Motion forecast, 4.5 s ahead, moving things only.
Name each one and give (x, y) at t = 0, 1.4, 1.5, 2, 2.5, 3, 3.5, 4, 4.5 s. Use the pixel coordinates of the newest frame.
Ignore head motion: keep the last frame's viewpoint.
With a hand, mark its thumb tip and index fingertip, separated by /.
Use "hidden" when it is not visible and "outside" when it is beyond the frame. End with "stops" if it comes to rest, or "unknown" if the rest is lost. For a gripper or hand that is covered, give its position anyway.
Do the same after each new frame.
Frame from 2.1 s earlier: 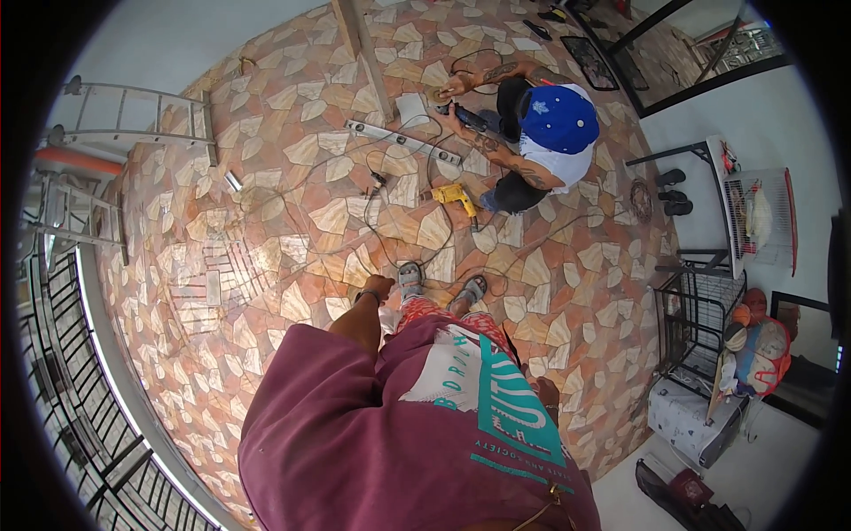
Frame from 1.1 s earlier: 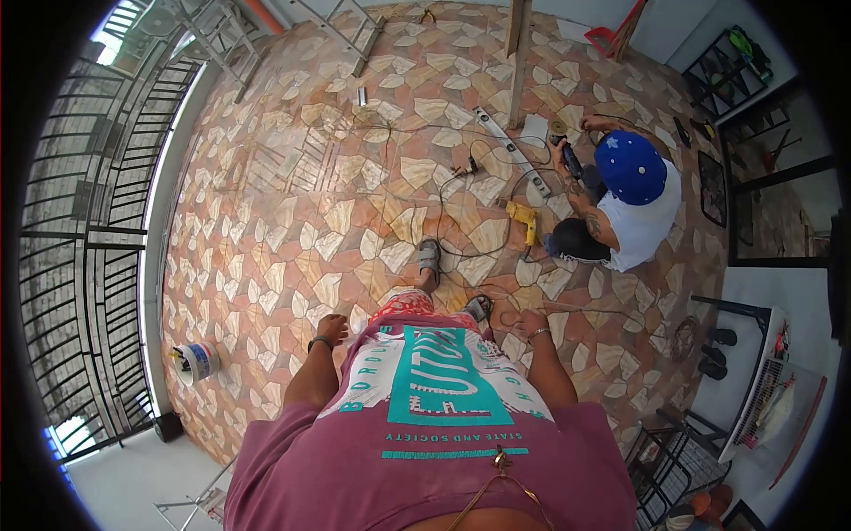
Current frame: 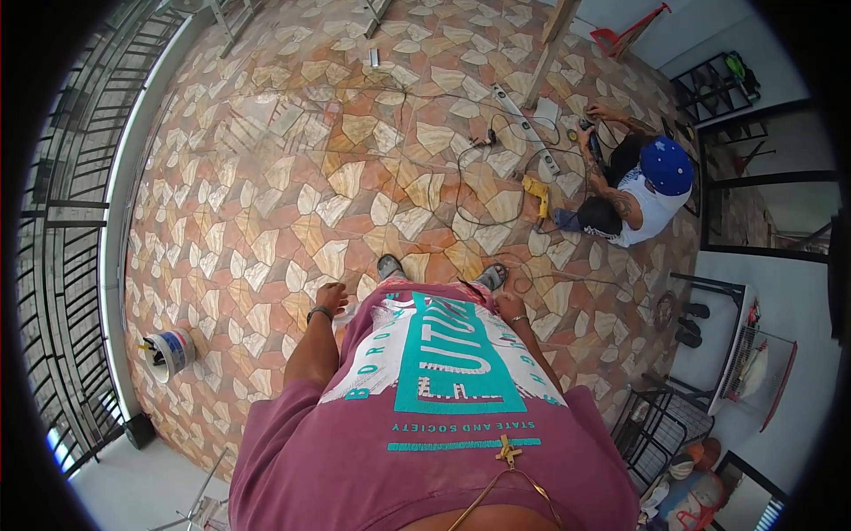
left hand: (344, 283)/(344, 283) (349, 249)/(350, 249) (349, 247)/(350, 246) (342, 255)/(343, 255) (340, 265)/(340, 266) (341, 264)/(342, 264) (342, 266)/(342, 266) (342, 264)/(343, 263) (342, 259)/(342, 259)
right hand: (498, 296)/(498, 296) (493, 305)/(493, 303) (494, 307)/(493, 304) (491, 301)/(490, 299) (490, 302)/(489, 302) (490, 305)/(488, 306) (491, 303)/(488, 308) (486, 308)/(487, 308) (492, 298)/(489, 302)

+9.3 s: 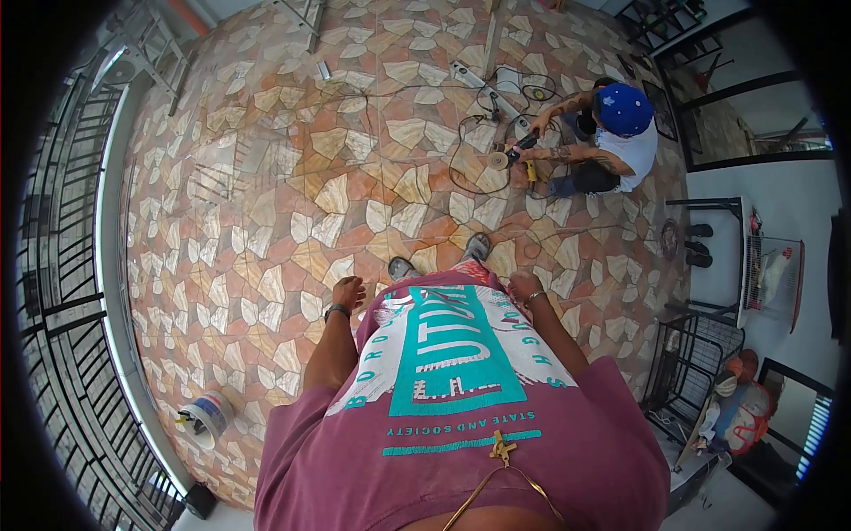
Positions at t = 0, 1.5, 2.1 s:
left hand: (360, 276)/(359, 276) (406, 301)/(401, 294) (403, 336)/(400, 334)
right hand: (510, 278)/(509, 283) (532, 333)/(529, 331) (528, 327)/(524, 326)

